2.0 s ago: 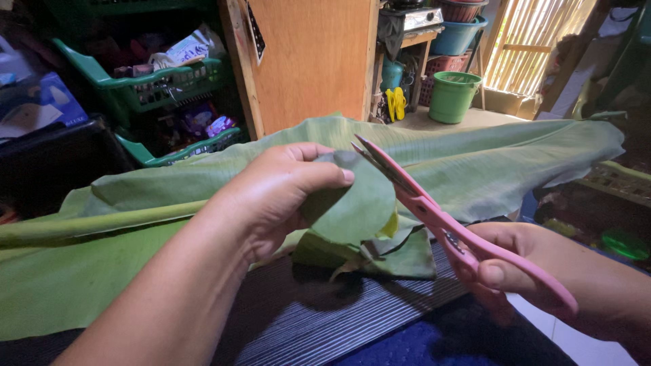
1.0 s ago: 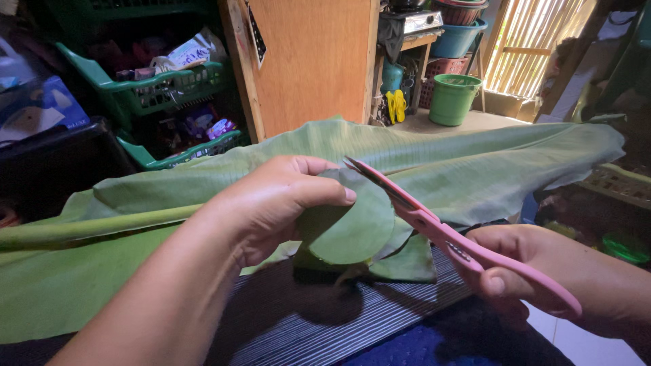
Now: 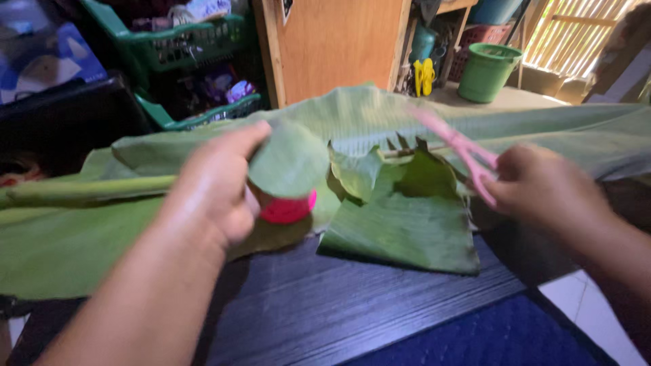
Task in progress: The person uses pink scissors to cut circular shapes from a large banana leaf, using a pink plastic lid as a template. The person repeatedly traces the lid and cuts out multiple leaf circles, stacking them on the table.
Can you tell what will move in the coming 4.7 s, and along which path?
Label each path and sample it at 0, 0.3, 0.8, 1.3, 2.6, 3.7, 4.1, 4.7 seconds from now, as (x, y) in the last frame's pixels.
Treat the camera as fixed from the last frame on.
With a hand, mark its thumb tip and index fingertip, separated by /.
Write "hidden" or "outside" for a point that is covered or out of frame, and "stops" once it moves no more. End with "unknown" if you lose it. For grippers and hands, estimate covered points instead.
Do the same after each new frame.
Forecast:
pink scissors: (461, 147) (450, 148) (448, 166) stops
round banana leaf cutout: (289, 160) (340, 172) (356, 181) (299, 132) (406, 186) (409, 98) (385, 191) (378, 194)
cut sheet of banana leaf: (402, 222) (402, 222) (406, 224) (334, 216) (379, 256) (355, 189) (362, 262) (368, 260)
left hand: (263, 122)/(284, 126) (315, 135)/(329, 142) (329, 151)/(341, 150) (280, 103)/(296, 104) (349, 214)/(293, 184) (247, 61)/(303, 94) (318, 173)/(348, 176) (353, 207)/(366, 179)
right hand: (478, 182)/(503, 174) (471, 183)/(490, 166) (434, 196)/(443, 193) (354, 243)/(349, 231) (417, 208)/(411, 203) (420, 104)/(420, 101) (395, 174)/(384, 173) (403, 182)/(417, 160)

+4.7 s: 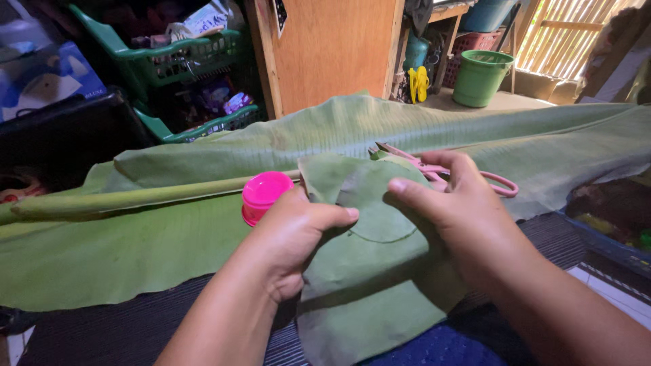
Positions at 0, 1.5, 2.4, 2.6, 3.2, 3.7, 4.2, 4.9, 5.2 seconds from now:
pink scissors: (429, 169) (429, 169) (429, 169) (429, 169) (429, 169) (429, 169) (429, 169) (433, 187) (428, 166)
round banana leaf cutout: (380, 201) (369, 228) (374, 191) (385, 172) (352, 182) (346, 198) (336, 199) (327, 193) (322, 180)
cut sheet of banana leaf: (371, 266) (366, 293) (355, 243) (334, 195) (311, 208) (301, 203) (298, 198) (292, 190) (291, 178)
left hand: (356, 214)/(369, 186) (337, 239)/(357, 217) (301, 186)/(282, 160) (393, 205)/(401, 238) (358, 177)/(383, 200) (339, 191)/(350, 194) (335, 199)/(340, 192) (323, 193)/(318, 177) (320, 180)/(316, 168)
right hand: (406, 190)/(419, 167) (402, 209)/(398, 213) (398, 189)/(398, 181) (411, 176)/(420, 172) (384, 199)/(388, 195) (387, 205)/(373, 210) (382, 215)/(370, 237) (455, 213)/(455, 180) (445, 193)/(445, 173)

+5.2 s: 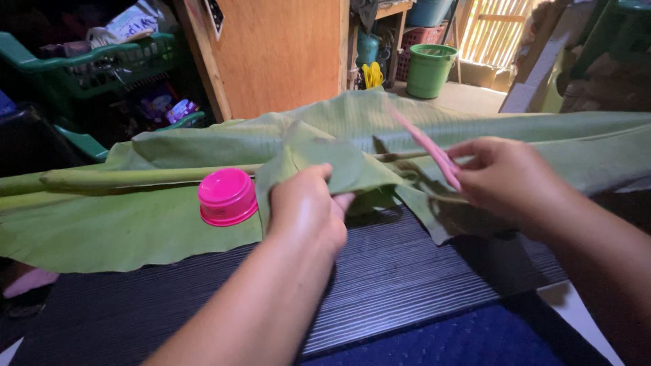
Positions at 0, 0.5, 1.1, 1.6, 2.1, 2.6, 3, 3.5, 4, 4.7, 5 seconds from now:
pink scissors: (432, 150) (405, 215) (388, 191) (382, 191) (379, 193) (375, 195) (373, 188) (390, 195) (382, 196) stops
round banana leaf cutout: (328, 165) (305, 150) (307, 139) (310, 141) (308, 136) (310, 132) (311, 131) (308, 137) (316, 137) stops
cut sheet of banana leaf: (297, 163) (279, 151) (281, 141) (274, 147) (270, 148) (272, 144) stops
left hand: (325, 165)/(321, 154) (307, 154)/(300, 142) (309, 141)/(305, 132) (308, 143)/(329, 146) (308, 140)/(326, 144) (314, 132)/(340, 145) (317, 134)/(339, 145) (309, 138)/(309, 131) (316, 140)/(330, 141) stops
right hand: (448, 178)/(448, 160) (395, 232)/(394, 255) (375, 195)/(370, 243) (372, 200)/(361, 243) (367, 195)/(377, 246) (361, 193)/(348, 262) (368, 197)/(353, 255) (389, 201)/(375, 248) (369, 204)/(367, 258) (366, 200)/(353, 250) (369, 203)/(359, 249)

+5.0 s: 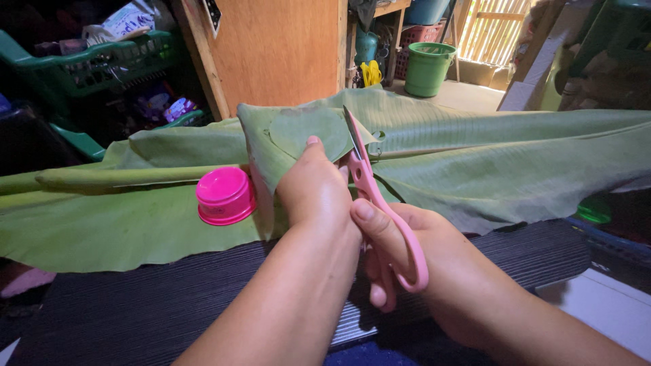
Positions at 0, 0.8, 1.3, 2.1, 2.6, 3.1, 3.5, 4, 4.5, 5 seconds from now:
pink scissors: (371, 197) (382, 195) (387, 200) (388, 204) (405, 205) (413, 217) (410, 212) (414, 214) (414, 214) (423, 219)
round banana leaf cutout: (310, 134) (311, 136) (312, 147) (314, 148) (319, 151) (320, 161) stops
cut sheet of banana leaf: (269, 144) (269, 139) (271, 147) (272, 149) (276, 139) (281, 142) (297, 126) (340, 124) (368, 134) (380, 143)
left hand: (310, 137)/(329, 136) (311, 142)/(310, 140) (310, 153)/(308, 144) (312, 153)/(308, 146) (315, 156)/(314, 150) (314, 165)/(318, 160) (319, 164)/(326, 162) (316, 169)/(329, 161) (315, 168)/(323, 160) (310, 168)/(326, 162)
right hand: (362, 202)/(352, 248) (370, 203)/(384, 254) (383, 208)/(380, 247) (379, 216)/(381, 255) (401, 229)/(419, 262) (409, 242)/(430, 268) (407, 234)/(433, 268) (411, 234)/(418, 261) (410, 240)/(428, 263) (426, 252)/(448, 268)

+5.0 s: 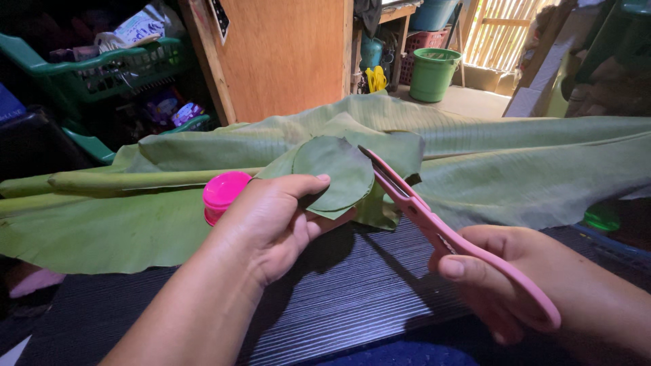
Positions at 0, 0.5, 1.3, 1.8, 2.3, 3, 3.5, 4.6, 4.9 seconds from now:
pink scissors: (435, 229) (435, 225) (431, 219) (433, 226) (434, 230) (438, 229) (434, 232) (445, 235) (451, 241)
round banana leaf cutout: (334, 174) (335, 180) (343, 187) (340, 188) (338, 191) (336, 202) (337, 208) (339, 211) (339, 218)
cut sheet of banana leaf: (392, 153) (396, 165) (404, 173) (406, 177) (406, 183) (401, 202) (390, 210) (395, 221) (396, 225)
left hand: (322, 177)/(337, 171) (322, 182)/(341, 181) (329, 187)/(346, 184) (327, 188)/(346, 183) (324, 189)/(343, 185) (323, 197)/(343, 192) (326, 203)/(344, 196) (325, 207)/(347, 197) (326, 212)/(347, 206)
right hand: (439, 262)/(461, 278) (443, 254)/(458, 275) (440, 243)/(439, 268) (443, 252)/(453, 271) (448, 259)/(452, 273) (460, 254)/(439, 268) (457, 265)/(460, 289) (472, 275)/(461, 271) (483, 281)/(473, 275)

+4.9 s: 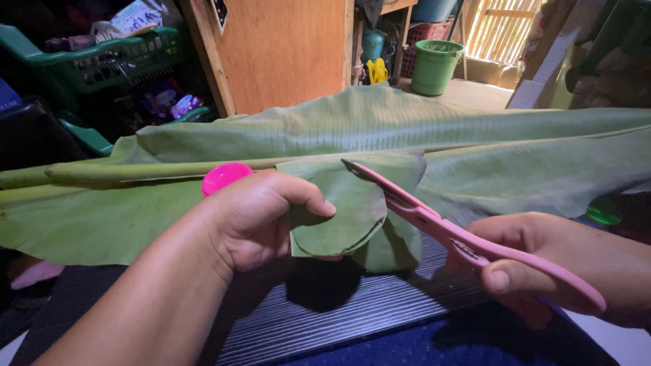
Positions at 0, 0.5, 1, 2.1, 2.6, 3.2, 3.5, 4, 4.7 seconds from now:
pink scissors: (454, 236) (458, 239) (443, 235) (478, 163) (420, 139) (444, 116) (435, 148) (401, 223) (410, 201)
round banana leaf cutout: (340, 211) (340, 216) (344, 221) (347, 217) (375, 219) (363, 179) (318, 165) (301, 169) (312, 166)
cut sheet of banana leaf: (398, 220) (397, 226) (406, 231) (402, 215) (403, 249) (389, 218) (366, 209) (356, 213) (346, 209)
left hand: (327, 206)/(348, 200) (326, 210)/(352, 202) (332, 217)/(361, 210) (340, 212)/(362, 208) (367, 216)/(378, 201) (363, 170)/(361, 157) (311, 152)/(303, 150) (297, 156)/(300, 151) (307, 152)/(311, 142)
right hand: (486, 276)/(475, 270) (483, 281)/(477, 269) (471, 272)/(458, 276) (470, 207)/(447, 195) (388, 188)/(390, 169) (396, 160)/(409, 145) (410, 165)/(405, 193) (408, 221)/(386, 270) (407, 228)/(394, 242)

